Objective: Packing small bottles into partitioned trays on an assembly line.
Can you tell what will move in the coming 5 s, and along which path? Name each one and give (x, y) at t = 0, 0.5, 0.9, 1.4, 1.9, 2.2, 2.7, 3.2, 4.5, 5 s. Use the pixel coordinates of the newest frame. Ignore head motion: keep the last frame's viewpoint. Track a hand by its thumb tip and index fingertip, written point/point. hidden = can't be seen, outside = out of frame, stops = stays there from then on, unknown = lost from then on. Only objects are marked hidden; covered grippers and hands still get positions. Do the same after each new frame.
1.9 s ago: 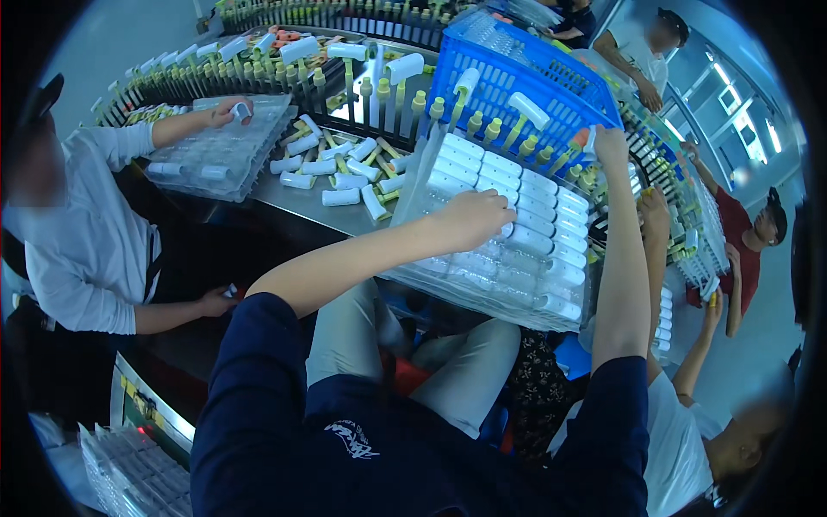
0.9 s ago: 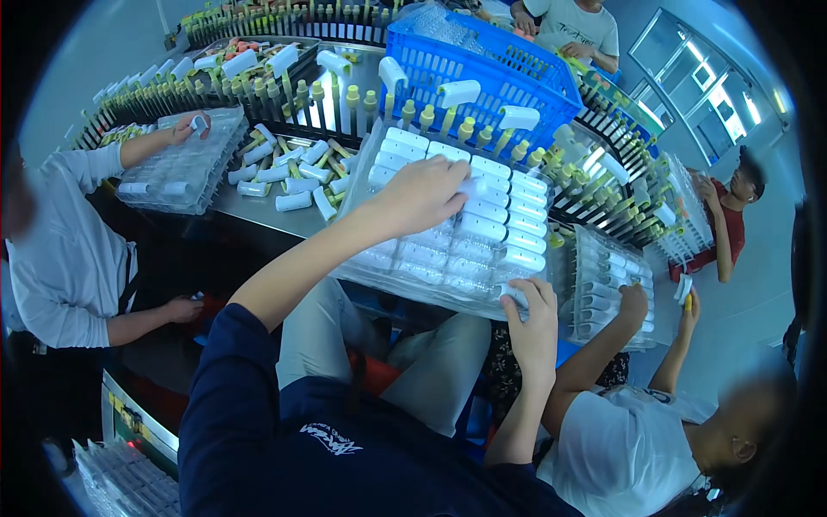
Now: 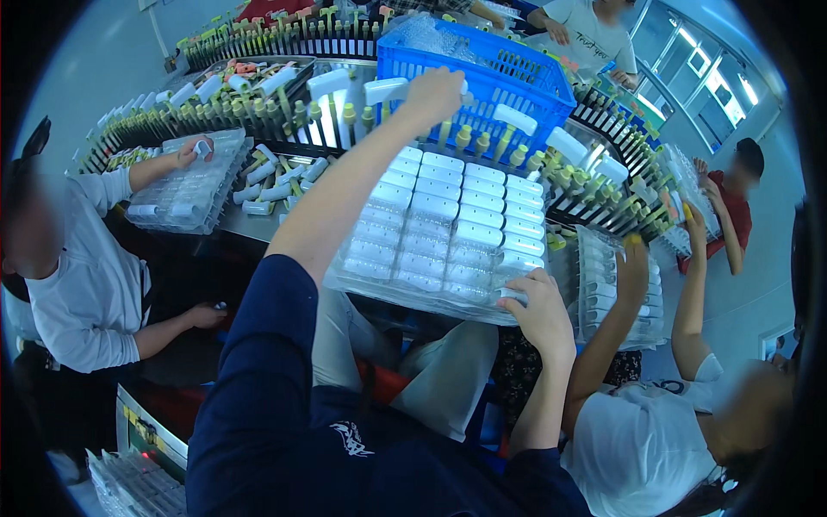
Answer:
white U-shaped plastic shell: (461, 88) (395, 84) (281, 79) (281, 79) (281, 79) (281, 79) (281, 79) hidden hidden hidden
white U-shaped plastic shell: (513, 295) (533, 293) (571, 221) (530, 113) (521, 122) (521, 122) (521, 122) (521, 122) hidden hidden
white U-shaped plastic shell: (478, 235) (478, 235) (478, 235) (467, 228) (493, 212) (498, 213) (495, 193) (467, 167) (370, 178) (438, 208)
white U-shaped plastic shell: (521, 261) (521, 261) (521, 261) (521, 261) (527, 264) (531, 267) (523, 256) (519, 262) (499, 238) (518, 238)
left hand: (457, 89)/(457, 80) (389, 105)/(398, 77) (337, 99)/(341, 65) (447, 224)/(446, 210) (481, 234)/(488, 226) (479, 237)/(488, 224) (489, 201)/(488, 184) (476, 177)/(460, 168) (382, 187)/(375, 177) (441, 225)/(433, 202)
right hand: (503, 303)/(512, 289) (528, 290)/(534, 279) (580, 198)/(569, 208) (513, 95)/(535, 106) (469, 153)/(472, 127) (531, 268)/(535, 254) (525, 260)/(532, 249) (528, 270)/(533, 252) (516, 232)/(531, 221) (513, 239)/(537, 228)

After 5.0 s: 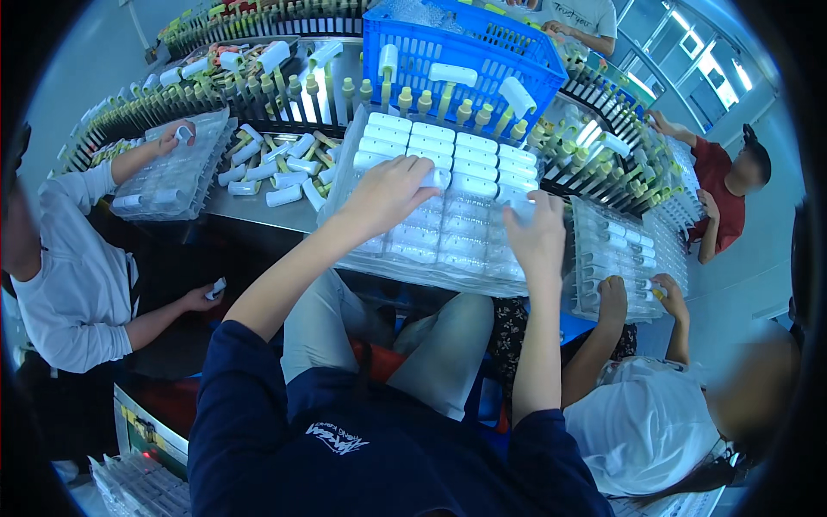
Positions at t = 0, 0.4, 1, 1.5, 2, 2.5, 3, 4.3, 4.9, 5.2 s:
white U-shaped plastic shell: (433, 178) (386, 206) (312, 212) (354, 196) (497, 76) (432, 51) (377, 54) hidden hidden hidden
white U-shaped plastic shell: (519, 203) (558, 115) (409, 61) (354, 63) (354, 63) (354, 63) (354, 63) hidden hidden hidden
white U-shaped plastic shell: hidden hidden hidden (473, 147) (523, 199) (512, 195) (515, 196) (514, 178) stops
white U-shaped plastic shell: hidden hidden hidden hidden hidden hidden hidden (438, 177) (438, 166) (434, 156)
left hand: (435, 196)/(428, 173) (399, 219)/(378, 196) (323, 226)/(306, 206) (365, 213)/(347, 186) (509, 86)/(483, 85) (442, 54)/(421, 62) (385, 67)/(369, 54) (446, 180)/(445, 166) (447, 169)/(446, 155) (445, 146)/(439, 134)
right hand: (509, 210)/(533, 200) (562, 122)/(568, 147) (445, 65)/(464, 66) (464, 151)/(480, 136) (520, 201)/(525, 189) (511, 202)/(513, 188) (515, 203)/(515, 190) (526, 162)/(516, 167) (535, 158)/(526, 161) (531, 157)/(524, 158)

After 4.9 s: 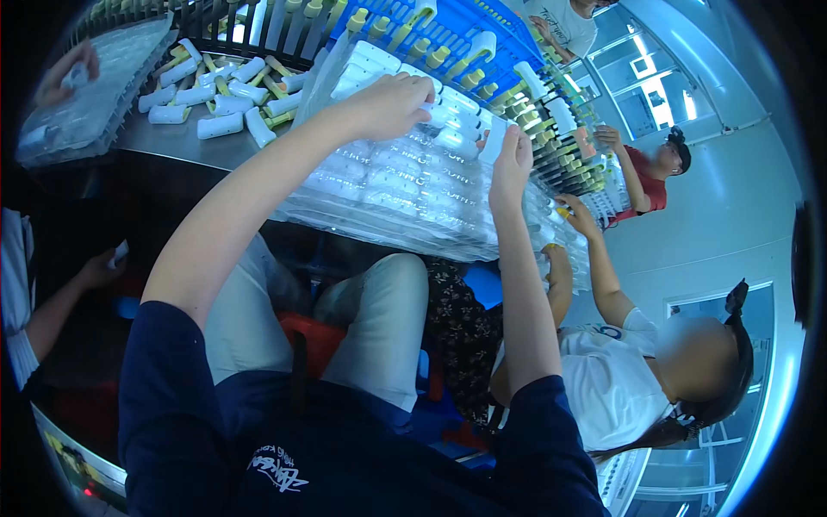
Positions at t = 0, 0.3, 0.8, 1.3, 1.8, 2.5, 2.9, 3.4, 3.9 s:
white U-shaped plastic shell: (433, 111) (432, 100) (434, 80) (515, 27) (444, 19) outside outside outside hidden
white U-shaped plastic shell: hidden hidden hidden hidden hidden hidden (391, 94) (514, 75) (543, 58)
left hand: (425, 119)/(424, 105) (431, 94)/(423, 81) (428, 84)/(426, 68) (512, 40)/(503, 23) (438, 37)/(441, 13) (395, 110)/(398, 96) (368, 102)/(370, 86) (492, 84)/(485, 66) (521, 65)/(514, 53)
right hand: (515, 127)/(500, 128) (512, 125)/(498, 125) (508, 125)/(494, 126) (495, 128)/(484, 127) (495, 133)/(486, 131) (507, 132)/(493, 134) (498, 129)/(486, 130) stops

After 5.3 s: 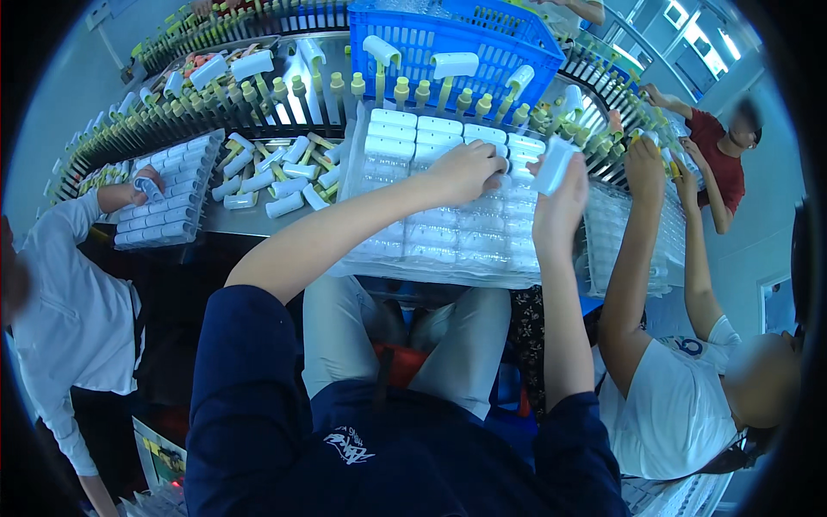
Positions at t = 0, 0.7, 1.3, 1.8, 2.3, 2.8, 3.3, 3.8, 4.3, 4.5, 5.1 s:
white U-shaped plastic shell: (553, 165) (617, 350) (624, 432) (418, 434) (500, 203) (506, 192) (502, 192) (490, 218) (359, 505) (627, 473) (530, 221)
white U-shaped plastic shell: (498, 162) (500, 178) (487, 176) (506, 177) (501, 171) (506, 164) (499, 150) stops
left hand: (492, 186)/(497, 171) (498, 185)/(502, 173) (501, 187)/(506, 173) (506, 189)/(510, 172) (494, 186)/(502, 170) (500, 178)/(506, 161) (505, 164)/(497, 139) (504, 165)/(496, 144) (506, 160)/(498, 138) (499, 162)/(492, 139) (506, 163)/(499, 141)

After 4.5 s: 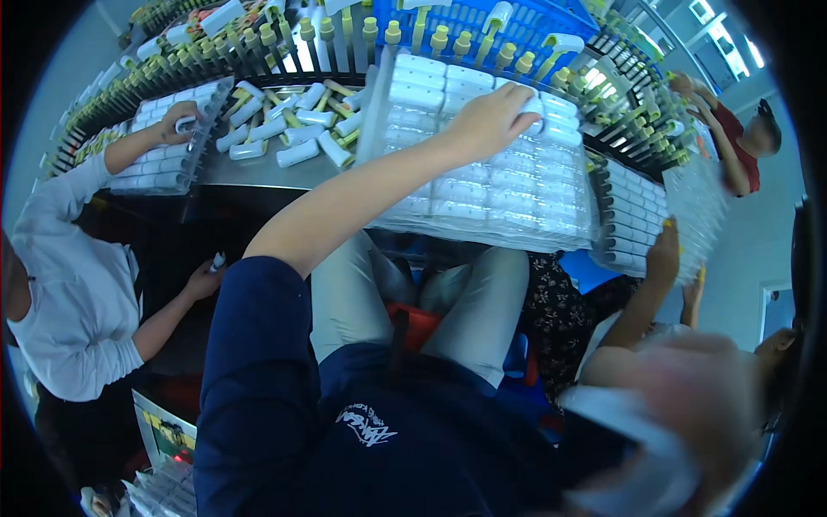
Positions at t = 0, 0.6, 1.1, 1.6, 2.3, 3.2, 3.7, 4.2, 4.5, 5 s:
white U-shaped plastic shell: (633, 452) (583, 176) (567, 165) (563, 166) (541, 75) outside stops
white U-shaped plastic shell: (531, 111) (534, 110) (527, 99) outside hidden hidden hidden hidden hidden hidden
white U-shaped plastic shell: hidden hidden hidden hidden hidden hidden (492, 8) outside outside outside
white U-shaped plastic shell: hidden hidden hidden hidden hidden hidden (487, 105) (469, 89) (480, 55) outside
left hand: (533, 120)/(526, 97) (539, 122)/(532, 100) (535, 108)/(522, 89) outside (385, 11)/outside (439, 101)/(439, 82) (492, 19)/(474, 18) outside (392, 15)/outside (429, 84)/(430, 79)
right hand: (659, 229)/(664, 217) (585, 167)/(580, 143) (580, 150)/(560, 146) (571, 149)/(553, 152) (556, 60)/(553, 67) (414, 47)/(413, 17) (476, 107)/(479, 96) (462, 108)/(463, 98) (495, 62)/(502, 56) outside

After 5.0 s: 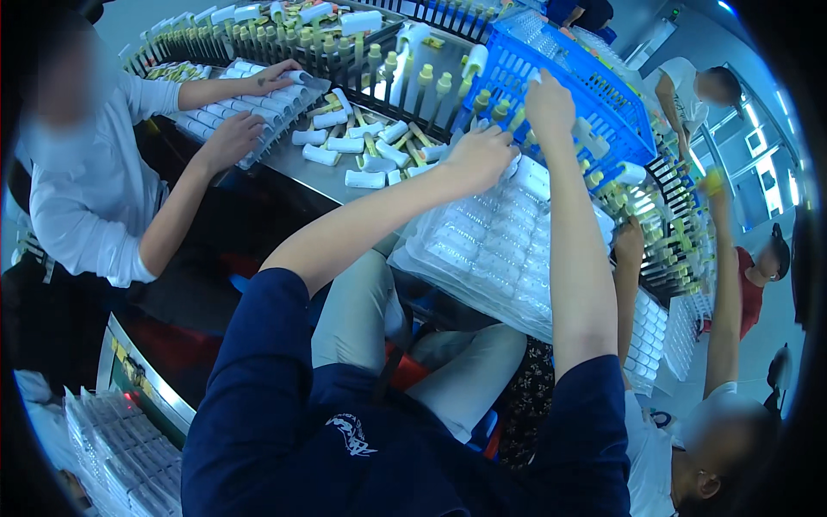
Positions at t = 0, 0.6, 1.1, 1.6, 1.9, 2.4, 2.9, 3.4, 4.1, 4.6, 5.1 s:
white U-shaped plastic shell: (534, 80) (575, 122) (575, 122) (575, 122) (575, 122) (575, 122) (575, 122) hidden hidden hidden hidden
white U-shaped plastic shell: (510, 164) (514, 162) (577, 107) (521, 87) (483, 65) (406, 31) hidden hidden hidden hidden hidden
white U-shaped plastic shell: hidden hidden (563, 218) (559, 215) (560, 212) (569, 201) (595, 130) (529, 85) (422, 38) stops
white U-shaped plastic shell: hidden hidden hidden hidden hidden hidden (548, 190) (524, 135) (489, 71) (487, 65) (421, 36)
white U-shaped plastic shell: hidden hidden hidden hidden hidden hidden hidden hidden (594, 249) (592, 235) (630, 172)
left hand: (501, 165)/(503, 160) (513, 170)/(520, 151) (571, 111)/(575, 98) (522, 100)/(526, 89) (487, 93)/(493, 64) (540, 178)/(545, 166) (547, 191)/(549, 179) (553, 190)/(563, 171) (495, 80)/(503, 74) (485, 84)/(487, 65) (547, 181)/(547, 170)
right hand: (532, 83)/(538, 69) (530, 139)/(534, 121) (551, 213)/(560, 207) (546, 214)/(556, 208) (546, 212)/(560, 208) (581, 188)/(591, 187) (601, 109)/(607, 122) (498, 92)/(520, 68) (593, 249)/(596, 238) (587, 244)/(593, 234) (615, 190)/(623, 188)

